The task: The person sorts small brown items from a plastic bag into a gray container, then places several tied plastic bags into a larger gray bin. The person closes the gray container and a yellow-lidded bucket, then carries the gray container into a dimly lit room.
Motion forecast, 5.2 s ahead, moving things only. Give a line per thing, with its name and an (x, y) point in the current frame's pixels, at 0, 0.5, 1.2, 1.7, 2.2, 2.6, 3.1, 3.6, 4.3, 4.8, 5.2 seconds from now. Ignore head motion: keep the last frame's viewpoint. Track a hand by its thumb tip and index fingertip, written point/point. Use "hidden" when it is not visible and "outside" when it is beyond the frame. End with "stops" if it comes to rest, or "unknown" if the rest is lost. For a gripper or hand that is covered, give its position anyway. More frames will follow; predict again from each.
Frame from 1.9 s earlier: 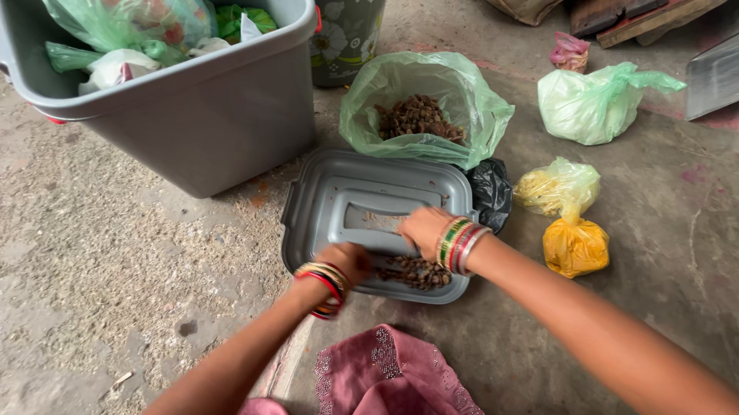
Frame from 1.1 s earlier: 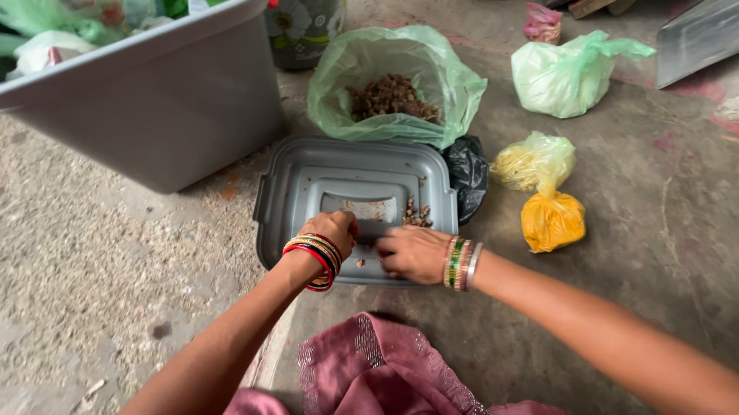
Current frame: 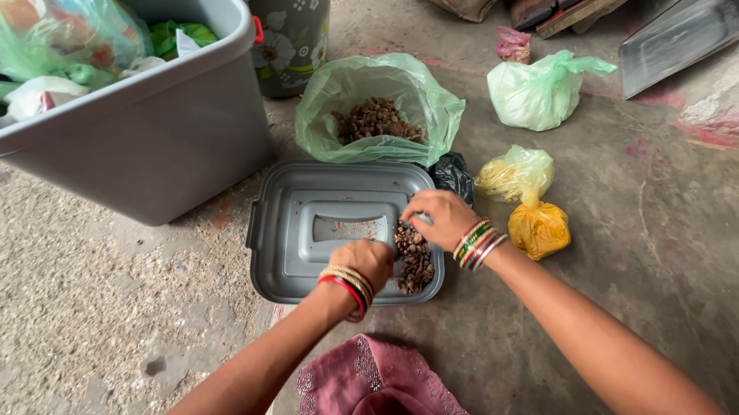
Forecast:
handful of small brown pieces: (412, 251) (416, 258) (418, 257) (422, 260) (420, 237) (404, 233) (392, 238) (393, 238) (415, 233) (444, 206) (465, 186)
left hand: (389, 268)/(380, 263) (388, 246)/(385, 226) (396, 284)/(393, 235) (401, 269)/(404, 234) (414, 254)/(407, 225) (388, 205)/(413, 220) (391, 210)/(398, 216) (384, 213)/(409, 209) (406, 208)/(421, 199) (460, 215)/(473, 206) (459, 196)/(465, 188)
right hand: (416, 219)/(410, 218) (424, 228)/(405, 213) (434, 279)/(415, 223) (435, 274)/(414, 226) (416, 248)/(410, 230) (408, 241)/(398, 217) (426, 279)/(413, 246) (434, 233)/(433, 225) (432, 195)/(423, 204) (444, 206)/(419, 201) (441, 197)/(424, 192)

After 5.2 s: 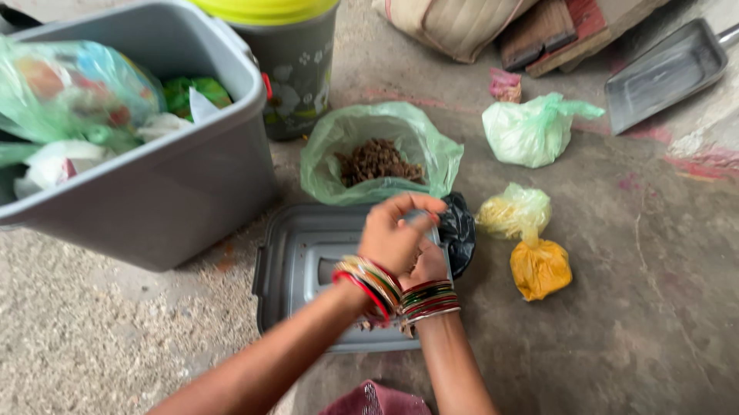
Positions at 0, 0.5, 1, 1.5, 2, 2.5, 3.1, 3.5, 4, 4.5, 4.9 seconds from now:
handful of small brown pieces: (436, 210) (459, 184) (432, 164) hidden hidden hidden hidden hidden hidden hidden hidden
handful of small brown pieces: (398, 299) (398, 299) (398, 299) (398, 299) (398, 299) (398, 299) (421, 312) (417, 316) (441, 330) stops
left hand: (430, 221)/(436, 214) (411, 203)/(407, 187) (409, 204)/(408, 149) (388, 191)/(395, 172) (409, 275)/(420, 259) (308, 246)/(317, 238) (310, 251)/(313, 246) (387, 298)/(379, 292) (397, 319)/(384, 310) (378, 298)/(367, 296) (381, 335)/(362, 314)
right hand: (415, 222)/(398, 218) (473, 155)/(466, 153) (440, 136)/(433, 142) (443, 209)/(427, 211) (430, 244)/(416, 226) (386, 256)/(376, 257) (422, 269)/(413, 263) (418, 299)/(412, 291) (434, 290)/(425, 289) (399, 280)/(382, 277) (404, 287)/(405, 287)

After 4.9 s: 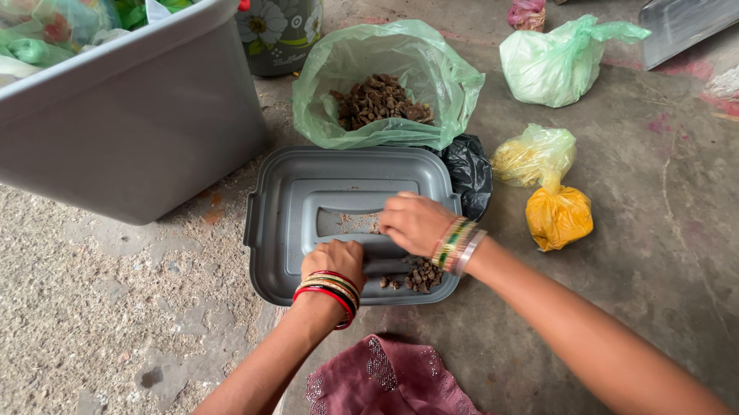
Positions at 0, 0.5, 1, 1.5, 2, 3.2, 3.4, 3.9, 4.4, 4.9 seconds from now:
handful of small brown pieces: (421, 276) (413, 268) (410, 267) (412, 273) (416, 269) (392, 276) (390, 275) (382, 271) (384, 274) (387, 276)
left hand: (364, 277)/(346, 256) (379, 279)/(373, 256) (383, 278)/(387, 260) (389, 276)/(393, 261) (395, 275)/(402, 259) (384, 246)/(393, 253) (389, 253)/(393, 248) (380, 250)/(385, 242) (382, 252)/(392, 255) (383, 251)/(394, 251)
right hand: (389, 230)/(391, 231) (424, 281)/(413, 236) (418, 284)/(407, 245) (412, 295)/(408, 254) (407, 286)/(413, 260) (410, 279)/(410, 264) (400, 296)/(407, 261) (414, 272)/(411, 261) (422, 257)/(424, 250) (413, 301)/(412, 275)

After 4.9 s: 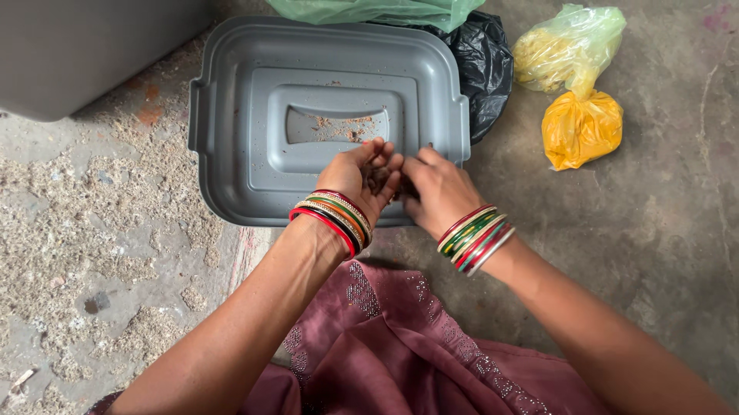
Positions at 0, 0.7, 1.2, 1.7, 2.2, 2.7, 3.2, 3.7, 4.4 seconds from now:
handful of small brown pieces: (376, 176) (376, 174) (381, 145) (388, 104) (345, 33) outside outside hidden hidden
handful of small brown pieces: (409, 191) (409, 191) (409, 191) (409, 191) (409, 191) (409, 191) (409, 191) (409, 191) (385, 139)
left hand: (369, 142)/(383, 142) (372, 139)/(385, 141) (414, 103)/(438, 96) (364, 102)/(382, 99) outside outside outside outside (358, 149)/(367, 143)
right hand: (407, 200)/(406, 170) (404, 132)/(403, 111) (407, 124)/(384, 128) (423, 51)/(385, 71) outside outside outside outside (412, 129)/(400, 127)

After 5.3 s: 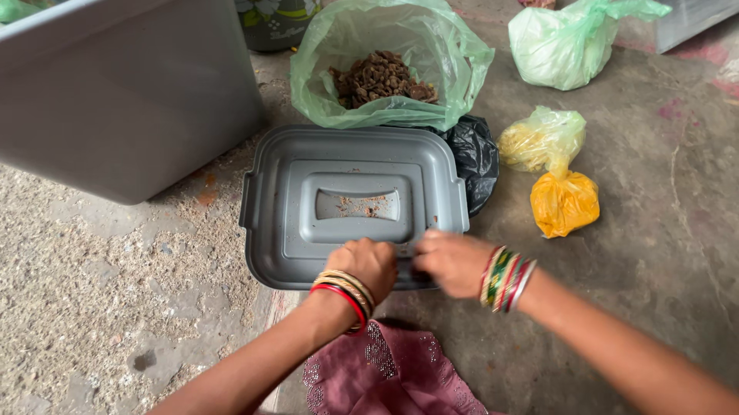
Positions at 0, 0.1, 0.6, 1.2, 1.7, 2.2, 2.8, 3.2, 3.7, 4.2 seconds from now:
handful of small brown pieces: (425, 265) (427, 268) (423, 266) (418, 266) (417, 268) (419, 269) (413, 259) (395, 260) (373, 245) (377, 248)
left hand: (390, 262)/(379, 263) (396, 265)/(391, 269) (404, 273)/(393, 267) (419, 280)/(402, 271) (420, 295)/(401, 269) (420, 289)/(407, 276) (410, 265)/(411, 253) (400, 230)/(411, 242) (378, 220)/(389, 222) (380, 230)/(394, 230)
right hand: (436, 273)/(418, 268) (442, 262)/(426, 252) (445, 272)/(419, 251) (440, 279)/(415, 262) (433, 289)/(423, 270) (426, 288)/(424, 271) (423, 259)/(419, 251) (411, 251)/(407, 244) (398, 270)/(396, 266) (410, 283)/(407, 275)

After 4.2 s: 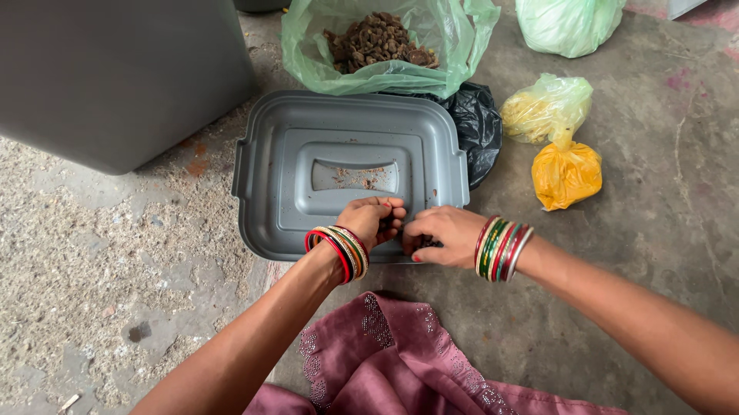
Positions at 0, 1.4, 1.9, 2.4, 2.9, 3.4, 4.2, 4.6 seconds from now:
handful of small brown pieces: (386, 221) (383, 224) (375, 224) (385, 231) (388, 231) (405, 231) (396, 220) (395, 224)
left hand: (387, 204)/(400, 204) (386, 204)/(397, 192) (381, 203)/(390, 192) (392, 212)/(404, 205) (389, 211)/(406, 208) (402, 207)/(415, 209) (394, 196)/(406, 195) (394, 204)/(409, 201)
right hand: (418, 258)/(415, 249) (419, 250)/(412, 244) (410, 260)/(404, 251) (436, 262)/(430, 254) (443, 259)/(435, 253) (426, 218)/(417, 206) (445, 271)/(443, 262) (448, 268)/(442, 262)

